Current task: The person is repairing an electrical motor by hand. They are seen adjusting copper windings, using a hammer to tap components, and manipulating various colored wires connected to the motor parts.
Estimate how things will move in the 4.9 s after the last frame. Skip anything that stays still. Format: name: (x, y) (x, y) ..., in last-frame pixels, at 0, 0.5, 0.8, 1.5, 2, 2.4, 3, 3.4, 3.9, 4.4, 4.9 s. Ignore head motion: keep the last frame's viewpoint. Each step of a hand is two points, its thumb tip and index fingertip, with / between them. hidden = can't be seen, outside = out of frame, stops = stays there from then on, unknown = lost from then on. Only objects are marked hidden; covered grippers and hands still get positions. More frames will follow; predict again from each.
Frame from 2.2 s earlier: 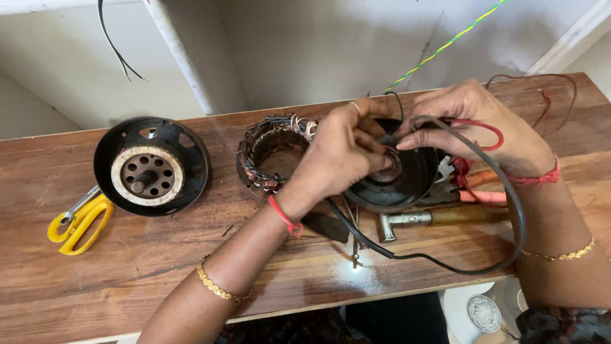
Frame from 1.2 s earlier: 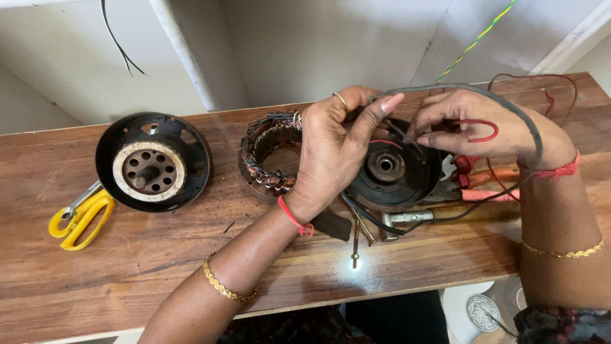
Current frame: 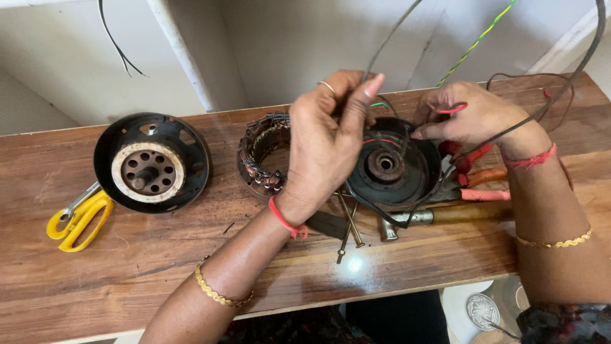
long dark grey lead wire: (401, 21) (137, 101) (110, 100) (54, 90) (94, 75) (165, 88) (199, 78) (272, 69) (272, 38) (277, 45) (223, 99)
long red lead wire: (462, 107) (449, 120) (470, 103) (485, 117) (500, 144) (528, 138) (448, 213) (494, 122) (499, 128) (482, 103) (474, 131)
left hand: (376, 82)/(379, 86) outside/(97, 30) (84, 2)/(73, 61) outside (9, 129)/(53, 154) (120, 119)/(118, 120) (183, 75)/(192, 96) (251, 65)/(246, 75) (258, 36)/(254, 33) (270, 72)/(257, 27) (332, 155)/(335, 122)
right hand: (418, 139)/(420, 129) (408, 150)/(404, 121) (409, 133)/(415, 114) (410, 167)/(392, 143) (413, 180)/(402, 176) (398, 195)/(370, 165) (360, 219)/(364, 199) (390, 157)/(367, 143) (402, 158)/(395, 147) (414, 128)/(409, 108) (385, 123)/(384, 109)

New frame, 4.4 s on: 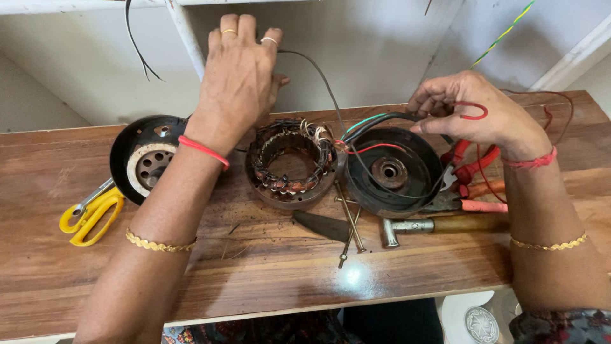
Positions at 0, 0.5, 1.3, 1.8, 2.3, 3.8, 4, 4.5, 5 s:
long dark grey lead wire: (288, 52) (240, 105) stops
long red lead wire: (483, 111) (474, 137) (404, 179) (402, 163) (403, 145) (396, 174) (387, 172) (373, 118) (424, 208)
left hand: (280, 77)/(270, 35) (338, 158)/(341, 126) (336, 170)/(337, 133) (340, 169)/(335, 133) (338, 168)/(337, 132) (381, 192)/(382, 156) (385, 200)/(375, 161) (319, 132)/(302, 136) (360, 222)/(364, 215)
right hand: (417, 133)/(412, 115) (390, 128)/(389, 115) (366, 148)/(361, 139) (357, 145)/(360, 136) (353, 141)/(362, 138) (363, 151)/(373, 134) (368, 135)/(378, 124) (418, 129)/(412, 111) (425, 147)/(431, 135)

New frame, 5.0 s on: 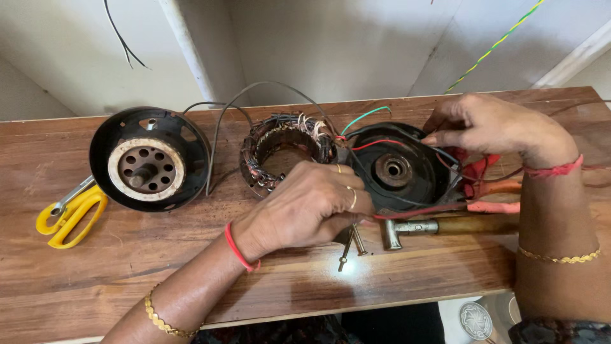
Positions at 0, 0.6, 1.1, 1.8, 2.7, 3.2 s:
black motor end cover with bearing: (398, 169) (398, 169) (428, 155) (467, 108) (417, 152) (365, 204)
long red lead wire: (430, 211) (475, 233) (502, 227) (490, 215) (489, 259) (489, 259)
left hand: (361, 223)/(365, 216) (381, 263)/(394, 252) (388, 255)/(391, 246) (383, 250)/(396, 238) (388, 200)/(349, 196) (303, 193)/(288, 128)
right hand: (429, 144)/(435, 132) (415, 150)/(406, 145) (457, 123)/(442, 107) (505, 83)/(507, 58) (441, 94)/(438, 79) (429, 112)/(404, 125)

